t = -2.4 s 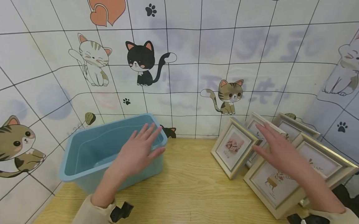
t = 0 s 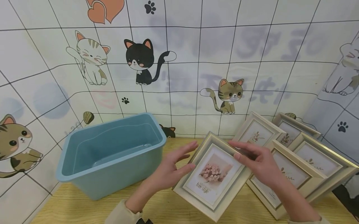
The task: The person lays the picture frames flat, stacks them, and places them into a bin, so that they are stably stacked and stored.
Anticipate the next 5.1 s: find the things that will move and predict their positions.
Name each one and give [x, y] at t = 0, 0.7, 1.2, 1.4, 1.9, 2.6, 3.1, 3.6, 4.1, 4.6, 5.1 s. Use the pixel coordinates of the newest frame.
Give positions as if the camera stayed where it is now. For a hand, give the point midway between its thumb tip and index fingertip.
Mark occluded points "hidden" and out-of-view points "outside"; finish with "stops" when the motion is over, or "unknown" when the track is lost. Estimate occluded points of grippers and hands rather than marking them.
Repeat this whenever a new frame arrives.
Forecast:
gold picture frame with pink flower photo: [213, 176] [211, 177] [213, 180] [214, 180] [210, 182] [208, 185] [203, 190] stops
left hand: [198, 154] [202, 154] [201, 159] [199, 161] [194, 164] [189, 169] stops
right hand: [235, 149] [236, 151] [238, 152] [237, 153] [235, 160] [236, 168] [232, 182] [231, 190] [230, 191] stops

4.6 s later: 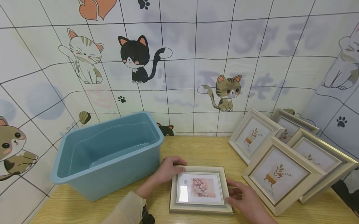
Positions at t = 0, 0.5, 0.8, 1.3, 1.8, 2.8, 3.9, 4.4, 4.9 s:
beige wooden picture frame with deer print: [278, 174] [278, 174] [278, 174] [278, 174] [278, 174] [277, 174] [274, 178] [252, 175] [227, 179]
left hand: [188, 167] [189, 168] [189, 169] [187, 169] [187, 169] [187, 169] [188, 163] [197, 154] [208, 155]
right hand: [228, 190] [228, 191] [227, 192] [227, 191] [245, 172] [296, 145] [288, 153] [276, 150] [251, 154]

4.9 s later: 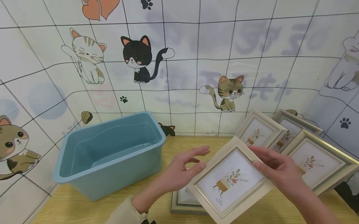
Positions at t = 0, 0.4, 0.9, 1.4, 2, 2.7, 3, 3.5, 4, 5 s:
beige wooden picture frame with deer print: [230, 180] [216, 188] [214, 190] [218, 189] [220, 184] [218, 177] [211, 180] [202, 184] stops
left hand: [210, 156] [212, 157] [212, 161] [213, 163] [207, 165] [195, 162] [190, 161] [185, 161] [185, 163] [186, 165]
right hand: [254, 155] [238, 160] [237, 163] [242, 163] [245, 161] [246, 160] [239, 167] [231, 180] [229, 184] [231, 190]

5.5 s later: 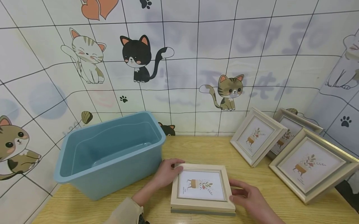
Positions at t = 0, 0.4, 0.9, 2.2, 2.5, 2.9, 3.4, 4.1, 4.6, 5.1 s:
white picture frame with deer print: [256, 136] [256, 136] [256, 136] [255, 136] [255, 136] [259, 137] [252, 144] [227, 167] [217, 178] [216, 179]
left hand: [186, 165] [186, 165] [186, 165] [186, 165] [186, 165] [185, 162] [191, 153] [202, 152] [205, 151] [205, 153]
right hand: [232, 189] [234, 182] [260, 139] [270, 118] [271, 118] [277, 121] [277, 128] [251, 143] [240, 152] [240, 152]

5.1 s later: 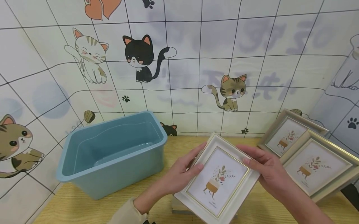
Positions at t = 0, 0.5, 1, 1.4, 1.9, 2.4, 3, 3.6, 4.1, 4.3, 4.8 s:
white picture frame with deer print: [218, 180] [218, 181] [221, 176] [221, 172] [212, 175] [206, 177] [202, 180] stops
left hand: [207, 153] [207, 156] [205, 158] [200, 159] [193, 157] [190, 155] [189, 157] [191, 158] stops
right hand: [242, 153] [243, 154] [246, 152] [249, 150] [242, 163] [237, 175] [232, 184] [233, 185] [234, 187] [234, 187] [236, 183]

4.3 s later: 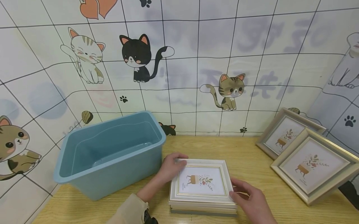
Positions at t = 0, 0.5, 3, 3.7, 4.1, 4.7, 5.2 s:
gold picture frame with deer print: [311, 165] [311, 165] hidden [260, 173] [235, 188] [223, 187] [223, 186]
left hand: [189, 160] [189, 160] [188, 155] [204, 144] [217, 144] [223, 154] [220, 156]

